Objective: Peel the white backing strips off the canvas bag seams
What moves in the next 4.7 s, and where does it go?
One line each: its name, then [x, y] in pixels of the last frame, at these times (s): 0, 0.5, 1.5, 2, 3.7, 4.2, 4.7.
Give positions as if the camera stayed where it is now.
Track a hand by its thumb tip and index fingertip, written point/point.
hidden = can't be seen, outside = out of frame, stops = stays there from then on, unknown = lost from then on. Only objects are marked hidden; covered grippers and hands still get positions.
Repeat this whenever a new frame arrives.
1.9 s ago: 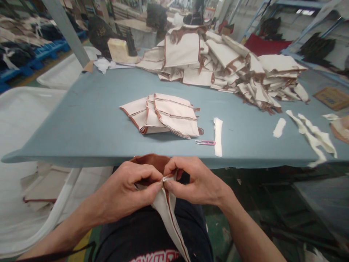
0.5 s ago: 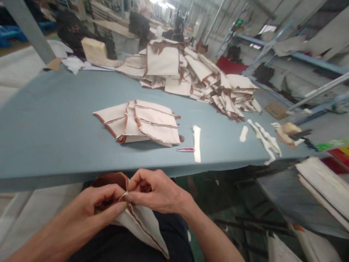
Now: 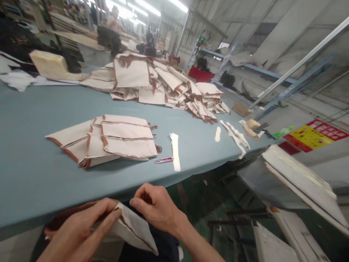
cream canvas bag with brown trim: [124, 227] [151, 210] [162, 189] [164, 189] [166, 193] [167, 191] [146, 197]
white backing strip: [175, 151] [175, 151] [176, 151] [176, 151] [180, 132] [184, 113] [150, 165]
left hand: [120, 207]/[118, 217] [156, 186]/[153, 194] [170, 168]/[171, 158] [169, 166]/[170, 158] [170, 174]/[173, 170] [173, 171]/[173, 164] [158, 162]/[162, 163]
right hand: [132, 200]/[137, 203] [178, 169]/[179, 167] [181, 165]/[179, 169] [181, 164]/[180, 168] [190, 109]/[189, 110] [191, 104]/[192, 108] [156, 132]/[156, 144]

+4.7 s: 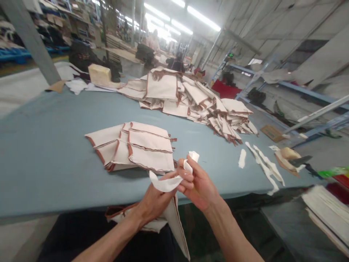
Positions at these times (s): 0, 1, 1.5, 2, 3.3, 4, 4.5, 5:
cream canvas bag with brown trim: [161, 221] outside outside outside outside outside outside outside
white backing strip: [168, 183] [100, 246] [103, 244] [114, 240] outside [104, 259] [113, 247] [115, 245]
left hand: [178, 183]/[181, 184] [104, 255]/outside outside outside outside outside/[97, 260] [92, 250]/[99, 257] [91, 247]/outside
right hand: [186, 155]/[182, 166] [158, 206]/[161, 221] [86, 260]/outside [115, 237]/[106, 253] outside [94, 260]/outside [101, 245]/[108, 260] [102, 241]/[113, 244]

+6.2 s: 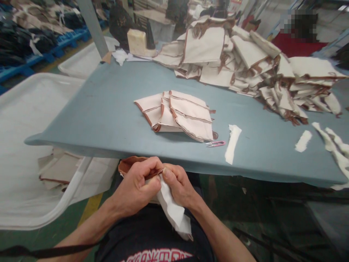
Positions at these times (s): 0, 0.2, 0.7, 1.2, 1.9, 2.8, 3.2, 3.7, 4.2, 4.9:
cream canvas bag with brown trim: [153, 188] [150, 194] [149, 208] [152, 200] [148, 206] [150, 210] [154, 213] [160, 208] [154, 209] [140, 203]
white backing strip: [173, 207] [171, 213] [166, 224] [168, 217] [157, 230] [161, 241] [168, 249] [178, 251] [170, 242] [148, 238]
left hand: [159, 178]/[158, 184] [157, 181]/[157, 186] [146, 188]/[152, 197] [151, 183]/[156, 189] [149, 191]/[155, 197] [163, 194]/[144, 206] [159, 205]/[146, 224] [161, 201]/[150, 222] [158, 201]/[149, 208] [143, 194]/[115, 203]
right hand: [162, 172]/[166, 184] [161, 174]/[169, 187] [151, 191]/[161, 181] [158, 183]/[173, 190] [166, 191]/[167, 196] [168, 197]/[165, 207] [167, 215]/[164, 220] [172, 217]/[181, 220] [169, 200]/[178, 209] [142, 190]/[153, 202]

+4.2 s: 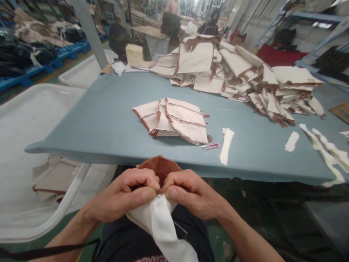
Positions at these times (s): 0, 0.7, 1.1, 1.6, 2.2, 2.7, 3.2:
cream canvas bag with brown trim: [152, 204] [139, 200] [117, 204] hidden hidden hidden hidden
white backing strip: [166, 231] [146, 229] [136, 228] hidden hidden hidden hidden
left hand: [155, 195]/[147, 206] [142, 192]/[117, 199] [138, 220]/[110, 230] unknown
right hand: [165, 194]/[174, 205] [141, 187]/[151, 199] [128, 203]/[150, 202] [135, 165]/[133, 161] [187, 140]/[190, 134] [179, 134]/[179, 129] [180, 131]/[177, 128]

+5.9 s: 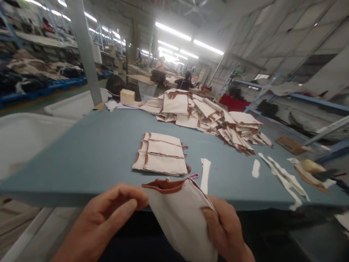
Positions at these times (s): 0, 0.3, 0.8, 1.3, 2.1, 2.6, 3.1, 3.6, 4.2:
cream canvas bag with brown trim: [180, 218] [180, 229] [153, 230] [152, 245] [136, 246] [129, 245] [147, 230] [169, 218] [184, 221]
right hand: [207, 207]/[192, 201] [201, 217]/[185, 213] [157, 221]/[161, 222] [150, 218]/[153, 225] [140, 228]/[144, 234] [138, 233]/[141, 250] [160, 217]/[164, 235] [186, 209]/[189, 226] [208, 190]/[205, 187]

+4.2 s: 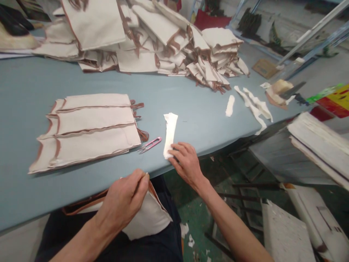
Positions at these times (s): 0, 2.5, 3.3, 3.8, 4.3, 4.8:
cream canvas bag with brown trim: [136, 213] [125, 208] outside outside outside outside
white backing strip: [170, 135] [140, 115] [80, 213] outside [54, 241] [78, 254]
left hand: [146, 178]/[142, 192] [163, 171]/[168, 163] outside outside outside outside
right hand: [170, 157]/[168, 154] [121, 73]/[130, 89] [71, 199]/[102, 204] outside outside outside

